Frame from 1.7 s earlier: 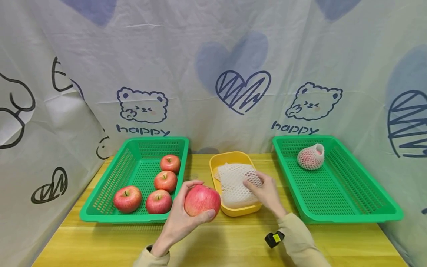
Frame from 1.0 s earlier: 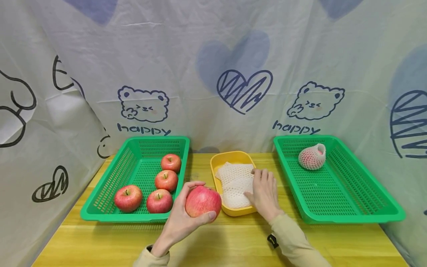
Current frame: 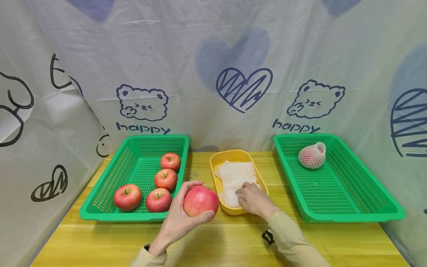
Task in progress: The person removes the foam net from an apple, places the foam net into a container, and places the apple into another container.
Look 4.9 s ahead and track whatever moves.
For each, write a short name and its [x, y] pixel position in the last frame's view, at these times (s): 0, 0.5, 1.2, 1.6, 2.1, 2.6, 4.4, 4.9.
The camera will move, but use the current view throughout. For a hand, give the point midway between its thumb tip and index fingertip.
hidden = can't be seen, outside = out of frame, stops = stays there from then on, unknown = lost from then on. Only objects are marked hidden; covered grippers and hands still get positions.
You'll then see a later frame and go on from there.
red apple: [201, 202] [195, 197] [180, 191] [173, 185] [158, 169] [143, 157] [141, 172] [143, 176]
left hand: [207, 193] [202, 187] [184, 182] [176, 179] [163, 164] [149, 150] [145, 167] [144, 169]
right hand: [236, 192] [236, 190] [241, 185] [248, 186] [260, 187] [263, 187] [261, 194] [260, 196]

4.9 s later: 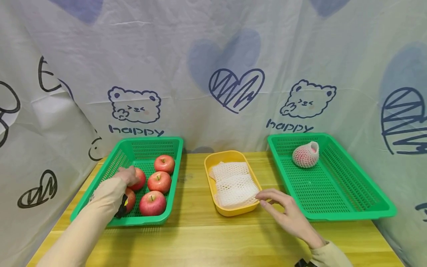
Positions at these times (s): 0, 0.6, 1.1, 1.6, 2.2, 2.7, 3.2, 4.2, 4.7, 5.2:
left hand: [137, 172] [142, 169] [141, 175] [143, 169] [153, 159] [170, 169] [193, 192] unknown
right hand: [254, 197] [254, 197] [255, 196] [259, 190] [292, 162] [314, 145] [321, 142] [302, 149] [295, 154] [294, 157]

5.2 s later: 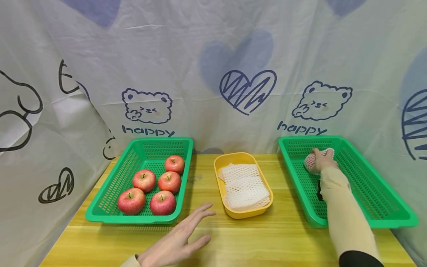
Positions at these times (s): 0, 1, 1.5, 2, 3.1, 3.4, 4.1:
pinkish-red apple: [316, 162] [318, 142] [310, 140] [282, 166] [250, 199] [245, 200] [240, 205]
white foam net: [318, 160] [320, 140] [311, 139] [281, 166] [249, 198] [245, 199] [240, 205]
right hand: [306, 160] [308, 139] [302, 137] [278, 163] [251, 192] [247, 193] [241, 198]

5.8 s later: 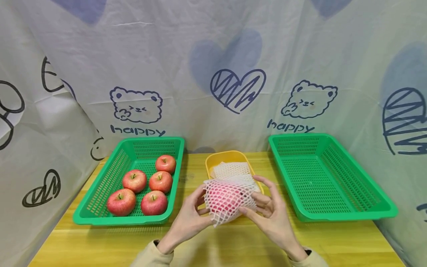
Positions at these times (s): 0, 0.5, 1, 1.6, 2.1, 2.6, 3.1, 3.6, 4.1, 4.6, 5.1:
pinkish-red apple: [223, 201] [221, 202] [218, 202] [215, 202] [214, 204] [208, 203] [203, 200] [200, 200] [202, 201] [201, 204] [201, 205]
white foam net: [229, 201] [230, 202] [230, 202] [230, 202] [231, 204] [237, 198] [240, 190] [239, 173] [234, 157] [228, 161] [227, 170]
left hand: [218, 196] [219, 198] [219, 200] [217, 199] [218, 201] [215, 197] [208, 193] [204, 193] [205, 194] stops
right hand: [244, 190] [241, 191] [238, 192] [240, 194] [245, 197] [249, 190] [249, 181] [249, 166] [243, 150] [235, 149] [232, 158]

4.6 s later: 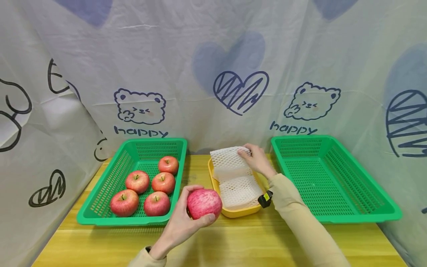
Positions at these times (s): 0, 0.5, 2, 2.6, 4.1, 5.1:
pinkish-red apple: [204, 205] [203, 206] [202, 207] [201, 205] [181, 188] [150, 150]
white foam net: [231, 162] [229, 171] [228, 175] [229, 172] [233, 171] [233, 171]
left hand: [208, 197] [208, 198] [206, 200] [206, 197] [187, 180] [154, 144]
right hand: [237, 150] [235, 159] [225, 175] [226, 167] [238, 187] [259, 198]

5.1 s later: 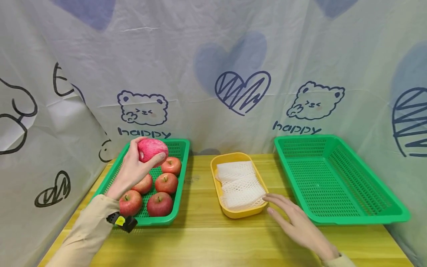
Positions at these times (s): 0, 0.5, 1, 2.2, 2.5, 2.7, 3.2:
pinkish-red apple: [152, 151] [138, 145] [143, 150] [147, 159] [149, 160] [149, 162] hidden
left hand: [156, 145] [143, 140] [148, 146] [153, 155] stops
right hand: [261, 199] [263, 202] [264, 204] [263, 210] stops

